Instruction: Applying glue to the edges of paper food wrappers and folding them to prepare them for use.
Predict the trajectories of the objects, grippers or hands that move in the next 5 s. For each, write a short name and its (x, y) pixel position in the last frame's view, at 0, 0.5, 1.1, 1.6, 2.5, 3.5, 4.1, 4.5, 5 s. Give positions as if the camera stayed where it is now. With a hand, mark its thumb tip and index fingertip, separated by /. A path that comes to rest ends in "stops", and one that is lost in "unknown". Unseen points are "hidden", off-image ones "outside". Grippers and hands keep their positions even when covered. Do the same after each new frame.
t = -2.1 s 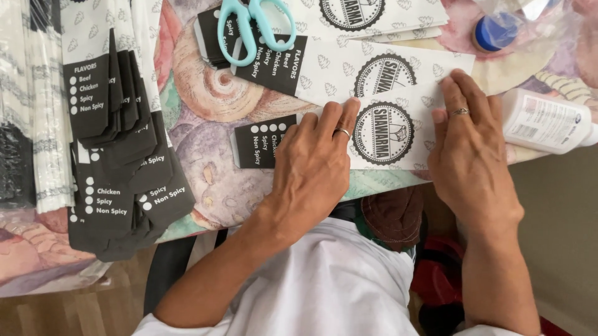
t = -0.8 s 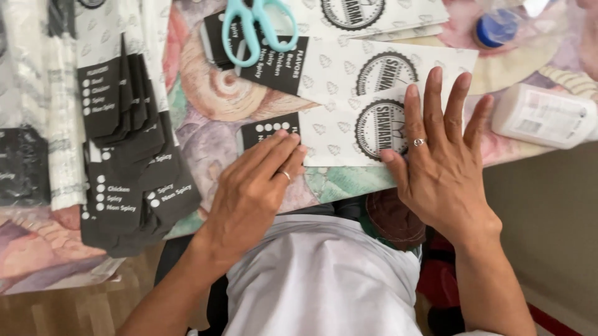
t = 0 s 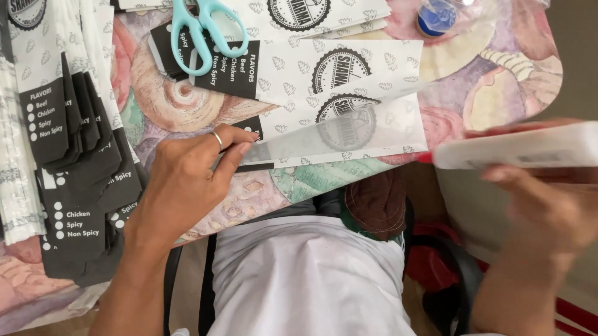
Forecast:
white glue bottle with red tip: (523, 149) (503, 148) (507, 149) (336, 159) (335, 176) (492, 79) (490, 79) stops
black and white shawarma wrapper: (327, 131) (322, 129) (316, 131) (295, 130) (298, 129) (301, 178) (46, 68) (46, 62) (23, 45)
left hand: (245, 145)/(248, 139) (242, 143)/(244, 140) (241, 143)/(244, 142) (240, 137)/(237, 143) (260, 181)/(266, 156) (279, 203)/(262, 200) (28, 99)/(9, 93) (51, 101)/(40, 53) (43, 84)/(24, 35)
right hand: (486, 167)/(517, 132) (476, 151)/(507, 143) (488, 147)/(529, 156) (336, 160)/(381, 156) (345, 193)/(339, 146) (470, 92)/(473, 79) (399, 104)/(400, 89) (397, 102)/(395, 92) (379, 115)/(373, 101)

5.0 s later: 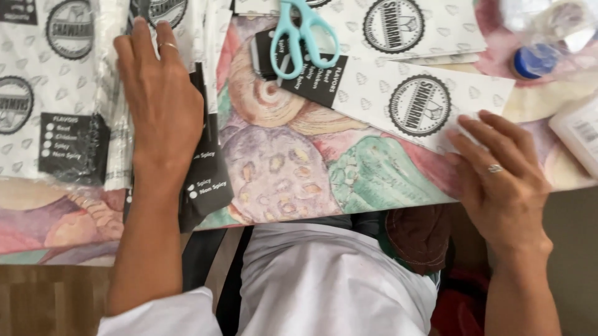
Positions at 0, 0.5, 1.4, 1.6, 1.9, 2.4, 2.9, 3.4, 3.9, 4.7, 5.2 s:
black and white shawarma wrapper: (170, 37) (169, 55) stops
black and white shawarma wrapper: (394, 97) (396, 97) (389, 148) stops
left hand: (167, 69)/(166, 28) (313, 119)/(338, 106) (325, 172)/(334, 168) (328, 173)/(332, 171) (335, 171)/(323, 181) (332, 171)/(335, 169) (334, 170)/(332, 173) (354, 198)/(368, 174) (384, 167)/(382, 150) (296, 163)/(311, 126) (344, 171)/(349, 136)
right hand: (457, 150)/(453, 135) (452, 149)/(456, 146) (462, 193)/(458, 190) (460, 191)/(460, 189) (459, 189)/(464, 189) (471, 189)/(461, 191) (464, 187)/(459, 190) (421, 181)/(428, 177) (419, 186)/(418, 131) (417, 191)/(421, 127) (447, 195)/(470, 119)

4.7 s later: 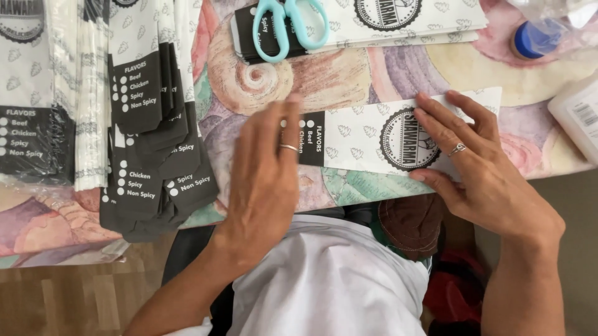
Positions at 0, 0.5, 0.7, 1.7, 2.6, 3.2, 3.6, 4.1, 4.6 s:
white glue bottle with red tip: (579, 117) (579, 117) (579, 117) outside (584, 201) (574, 198) (426, 175) (326, 166) (366, 211)
black and white shawarma wrapper: (381, 138) (384, 135) (385, 134) (398, 137) (400, 138) (390, 137) (384, 130) (379, 117) (389, 139)
left hand: (283, 152)/(298, 110) (335, 159)/(340, 121) (336, 159)/(341, 120) (332, 156)/(338, 150) (326, 139)/(325, 127) (321, 132)/(316, 126) (322, 121)/(314, 125) (323, 112)/(314, 119) (322, 186)/(335, 168)
right hand: (412, 178)/(417, 110) (443, 181)/(469, 100) (370, 199)/(389, 110) (586, 141)/outside (560, 204)/outside (571, 199)/outside (410, 183)/(485, 184) (316, 183)/(347, 154) (363, 226)/(370, 163)

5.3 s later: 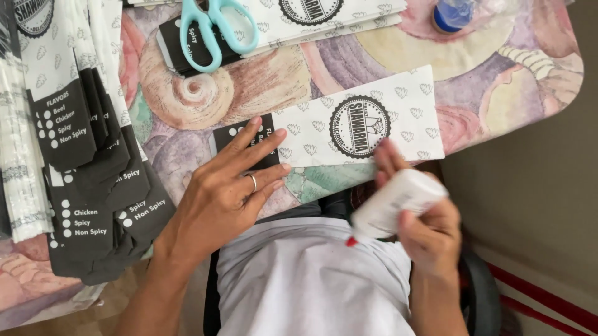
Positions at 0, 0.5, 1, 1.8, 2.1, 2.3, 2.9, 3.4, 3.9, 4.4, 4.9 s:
white glue bottle with red tip: (397, 203) (512, 118) (507, 111) (488, 86) stops
black and white shawarma wrapper: (329, 131) (320, 138) (40, 47) (51, 47) (46, 46) (40, 54) stops
black and white shawarma wrapper: (280, 19) (280, 19) (280, 19) (283, 6) (288, 9) (300, 24) (336, 128) stops
left hand: (281, 179)/(289, 168) (328, 198)/(327, 155) (14, 48)/outside (127, 36)/(47, 27) (131, 37)/(53, 21) (141, 48)/(38, 10) (271, 166)/(280, 155) (264, 166)/(275, 162) (270, 163)/(275, 159) (272, 166)/(299, 162) (331, 136)/(334, 104)
right hand: (402, 213)/(399, 178) (508, 117)/(508, 96) (402, 72)/(411, 56) (356, 46)/(335, 16) (352, 33)/(334, 13) (371, 46)/(350, 38) (417, 153)/(406, 148) (425, 155)/(420, 153) (419, 158)/(416, 153) (388, 155)/(397, 147) (373, 159)/(360, 113)

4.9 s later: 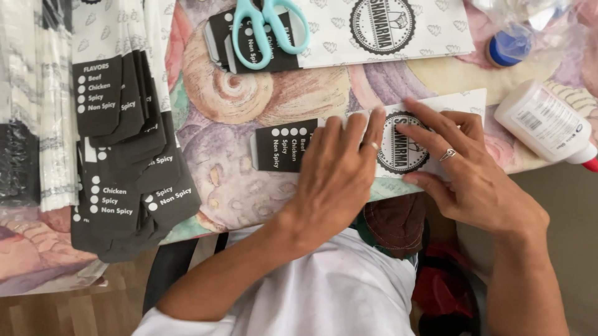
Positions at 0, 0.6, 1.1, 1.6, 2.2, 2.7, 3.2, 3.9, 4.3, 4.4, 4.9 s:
white glue bottle with red tip: (545, 121) (545, 121) (545, 121) (545, 121) outside (544, 174) (560, 178) (434, 179) (322, 189) (310, 185) (365, 205)
black and white shawarma wrapper: (372, 142) (371, 143) (370, 143) (374, 143) (372, 140) (372, 141) (372, 138) (378, 133) (375, 126) (375, 127) (367, 141)
left hand: (364, 148)/(372, 117) (269, 165)/(251, 129) (321, 163)/(320, 129) (312, 156)/(333, 134) (332, 170)/(332, 156) (317, 142)/(316, 139) (316, 143)/(312, 137) (318, 134)/(306, 139) (315, 129)/(306, 133) (314, 128)/(305, 134) (311, 197)/(324, 174)
right hand: (403, 177)/(397, 129) (404, 181)/(403, 121) (460, 133)/(453, 107) (456, 127)/(462, 101) (569, 147)/(580, 121) (514, 189)/(592, 177) (544, 179)/(591, 178) (427, 185)/(504, 177) (327, 187)/(366, 174) (315, 188)/(337, 167) (375, 218)/(380, 163)

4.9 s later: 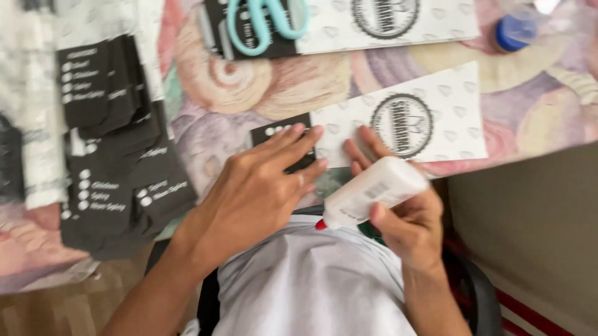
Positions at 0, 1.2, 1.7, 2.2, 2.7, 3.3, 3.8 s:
white glue bottle with red tip: (374, 191) (525, 108) (538, 114) stops
black and white shawarma wrapper: (370, 129) (362, 128) (360, 131) (225, 84) (92, 19) (88, 16) (84, 11)
black and white shawarma wrapper: (351, 19) (351, 19) (351, 19) (361, 9) (367, 51) (359, 134) (358, 134)
left hand: (312, 188)/(325, 164) (310, 212)/(318, 160) (343, 204)/(319, 195) (175, 68)/(177, 48) (75, 26)/outside outside/(133, 33) (297, 171)/(308, 166)
right hand: (379, 208)/(383, 151) (492, 121)/(508, 109) (430, 151)/(434, 142) (393, 52)/(389, 25) (423, 80)/(393, 81) (412, 174)/(405, 160) (432, 165)/(432, 164)

